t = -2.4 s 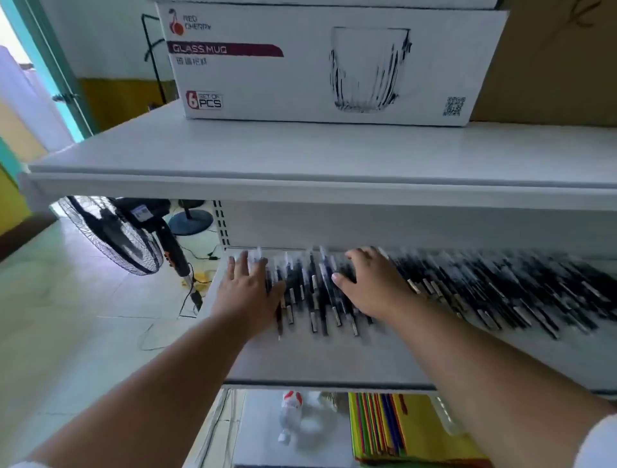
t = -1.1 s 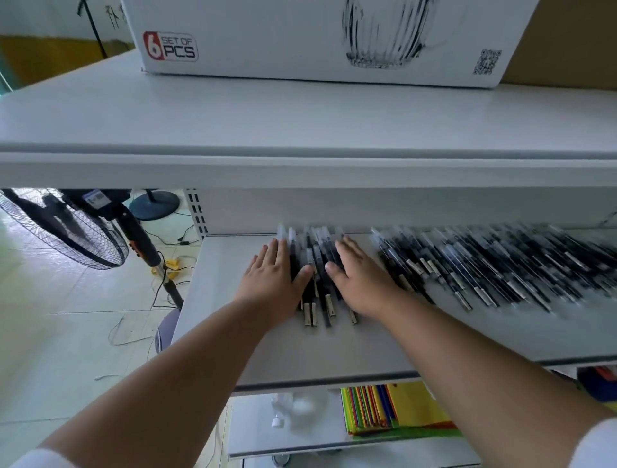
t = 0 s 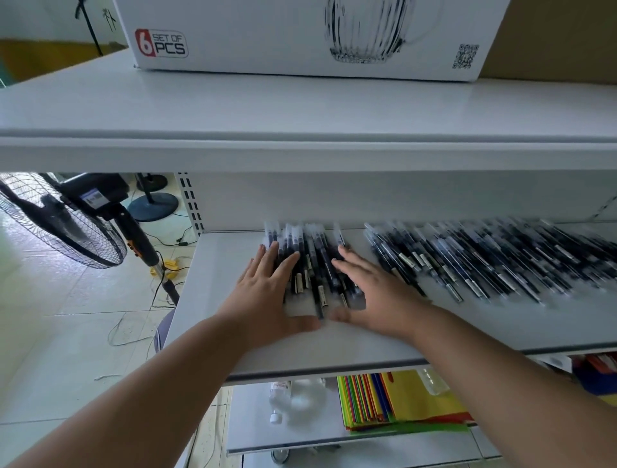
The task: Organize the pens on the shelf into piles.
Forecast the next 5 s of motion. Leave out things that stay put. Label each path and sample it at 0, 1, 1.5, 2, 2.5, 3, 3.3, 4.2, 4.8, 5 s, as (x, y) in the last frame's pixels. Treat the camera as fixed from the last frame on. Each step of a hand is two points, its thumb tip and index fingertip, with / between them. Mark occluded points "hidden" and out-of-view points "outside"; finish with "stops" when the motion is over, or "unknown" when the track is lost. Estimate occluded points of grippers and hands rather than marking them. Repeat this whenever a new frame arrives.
bunch of black pens: (434, 261) (434, 261) (434, 261) (434, 261) (434, 261) (434, 261) (434, 261) (463, 258) stops
left hand: (325, 324)/(297, 246) (327, 306)/(307, 252) (330, 291)/(318, 248) (308, 255)/(287, 234) (308, 263)/(291, 237) (394, 272)/(383, 244) (425, 263)/(399, 237) (437, 249)/(404, 229) (440, 254)/(405, 230) (446, 256)/(411, 230)
right hand: (326, 317)/(330, 255) (362, 274)/(375, 288) (341, 259)/(348, 241) (325, 248)/(332, 228) (330, 238)/(341, 213) (419, 233)/(429, 208) (469, 221)/(474, 200) (460, 241)/(456, 226) (476, 250)/(472, 230) (471, 249)/(465, 232)

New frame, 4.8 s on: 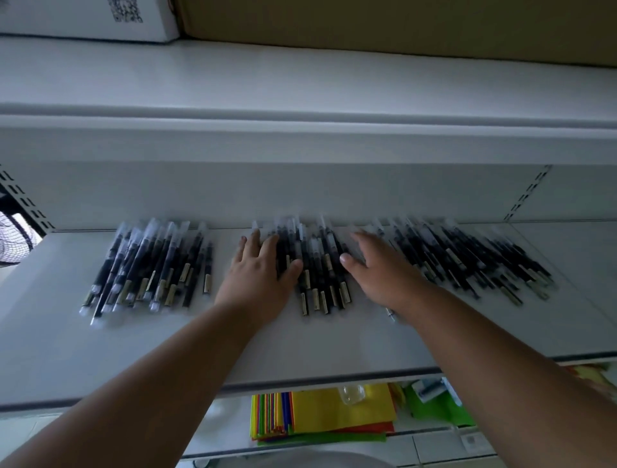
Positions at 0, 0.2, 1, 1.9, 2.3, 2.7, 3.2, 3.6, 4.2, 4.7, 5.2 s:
bunch of black pens: (312, 267) (315, 266) (308, 261) (308, 256) (299, 253) (294, 255) (294, 257) (298, 260) stops
left hand: (297, 259)/(273, 231) (302, 262)/(279, 232) (320, 301)/(295, 243) (298, 268)/(282, 236) (293, 262)/(278, 234) (286, 252)/(269, 227) (279, 249)/(265, 230) (308, 259)/(299, 240) (420, 272)/(398, 248) (437, 258)/(401, 236) (444, 261)/(407, 235)
right hand: (342, 256)/(351, 232) (337, 253)/(345, 234) (324, 310)/(326, 244) (332, 261)/(339, 237) (307, 249)/(319, 226) (303, 243)/(311, 228) (304, 240)/(315, 218) (340, 238)/(354, 210) (470, 225)/(471, 197) (508, 239)/(499, 231) (488, 251)/(488, 236)

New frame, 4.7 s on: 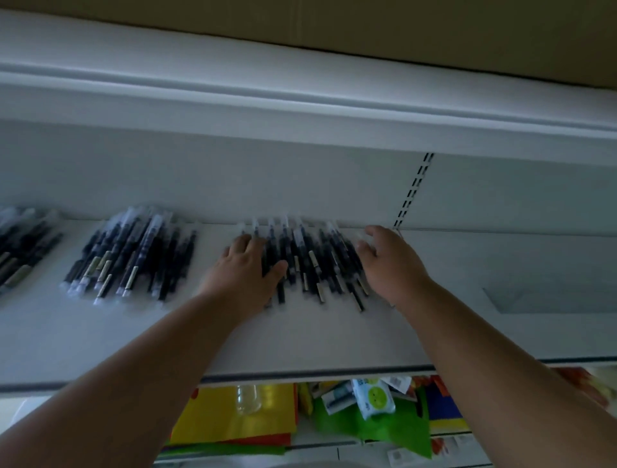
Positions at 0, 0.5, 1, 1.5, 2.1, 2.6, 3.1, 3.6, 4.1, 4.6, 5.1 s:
bunch of black pens: (310, 261) (309, 259) (298, 255) (291, 258) (294, 252) (292, 251) (288, 252) (289, 251) (267, 252) (238, 254) (233, 255)
left hand: (284, 258)/(261, 234) (288, 261)/(268, 234) (299, 275)/(280, 232) (305, 306)/(282, 230) (292, 297)/(278, 241) (290, 290)/(275, 236) (280, 252)/(265, 228) (276, 250)/(261, 228) (251, 267)/(239, 240) (187, 252)/(178, 221) (158, 247)/(152, 213)
right hand: (359, 241)/(362, 234) (347, 254)/(362, 240) (308, 263)/(320, 232) (295, 285)/(306, 236) (298, 303)/(308, 239) (305, 265)/(313, 230) (301, 247)/(310, 224) (302, 245)/(310, 222) (275, 244)/(295, 219) (238, 247)/(271, 222) (240, 247)/(269, 215)

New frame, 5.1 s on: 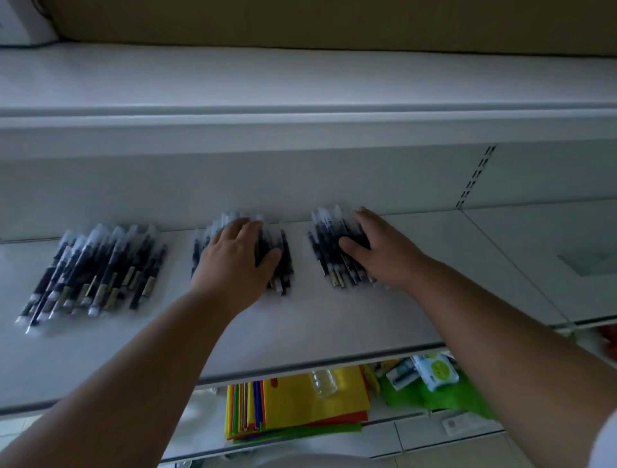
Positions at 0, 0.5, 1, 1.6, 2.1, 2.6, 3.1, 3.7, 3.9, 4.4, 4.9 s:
bunch of black pens: (96, 272) (96, 272) (96, 272) (96, 272) (96, 272) (96, 272) (96, 272) (96, 272) (96, 272) (125, 266) (151, 261)
bunch of black pens: (245, 253) (254, 254) (262, 253) (274, 251) (277, 248) (274, 245) (267, 243) stops
bunch of black pens: (340, 248) (327, 249) (323, 252) (318, 248) (320, 245) (314, 243) stops
left hand: (276, 247)/(257, 217) (276, 256)/(248, 223) (266, 256)/(239, 227) (281, 248)/(254, 215) (301, 298)/(278, 229) (291, 270)/(274, 223) (269, 287)/(249, 253) (187, 297)/(168, 269) (136, 291)/(128, 261) (78, 271)/(67, 246) (113, 276)/(94, 241)
right hand: (341, 240)/(355, 208) (331, 248)/(344, 216) (326, 248)/(346, 217) (325, 242)/(339, 216) (318, 280)/(326, 224) (315, 255)/(325, 214) (280, 234)/(290, 202) (195, 247)/(212, 209) (154, 241)/(178, 204) (118, 267)/(147, 237) (127, 252)/(153, 231)

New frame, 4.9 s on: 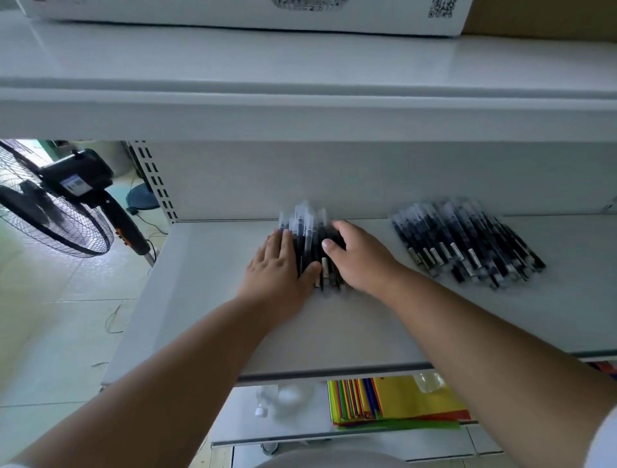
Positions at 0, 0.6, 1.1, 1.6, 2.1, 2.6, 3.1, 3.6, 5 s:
bunch of black pens: (310, 248) (357, 251) (380, 250) (381, 246) (383, 243) (389, 241) (390, 240) (385, 241) (375, 240)
bunch of black pens: (436, 240) (436, 240) (436, 240) (439, 239) (435, 241) (437, 240) (438, 239) (440, 240) (422, 240)
bunch of black pens: (497, 245) (497, 245) (497, 245) (509, 240) (483, 243) (477, 241) (480, 240) (499, 240) (473, 236)
left hand: (313, 260)/(283, 225) (348, 244)/(323, 218) (385, 246)/(355, 220) (395, 235)/(359, 210) (405, 231)/(370, 209) (415, 227)/(386, 208) (418, 239)/(390, 208) (453, 312)/(419, 231) (418, 256)/(397, 230)
right hand: (325, 237)/(332, 219) (382, 234)/(382, 212) (414, 223)/(404, 207) (442, 232)/(449, 202) (478, 228)/(488, 208) (475, 230)/(482, 207) (478, 229)/(483, 202) (464, 254)/(473, 206) (461, 243)/(466, 207)

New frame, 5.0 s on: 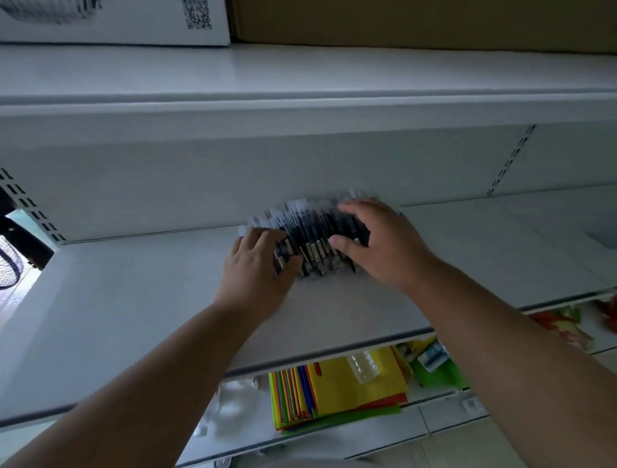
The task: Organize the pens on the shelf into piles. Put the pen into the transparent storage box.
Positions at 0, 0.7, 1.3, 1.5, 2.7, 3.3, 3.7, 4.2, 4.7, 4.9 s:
bunch of black pens: (366, 228) (383, 226) stops
black pen with clear cap: hidden hidden (332, 221) (340, 211) (323, 217) (510, 235) outside outside outside outside
pair of black pens: hidden hidden hidden (252, 252) (242, 244) (394, 242) (612, 265) (616, 226) (602, 210) (599, 207)
left hand: (297, 253)/(282, 230) (287, 260)/(268, 239) (271, 260)/(250, 245) (267, 257)/(248, 246) (239, 256)/(233, 281) (389, 267)/(378, 297) (600, 285)/(590, 319) (607, 244)/(596, 268) (600, 224)/(588, 245) (598, 224)/(594, 244)
right hand: (331, 236)/(338, 202) (329, 239)/(338, 233) (341, 233)/(357, 247) (349, 229)/(357, 242) (330, 244)/(326, 243) (491, 270)/(499, 249) outside outside outside outside

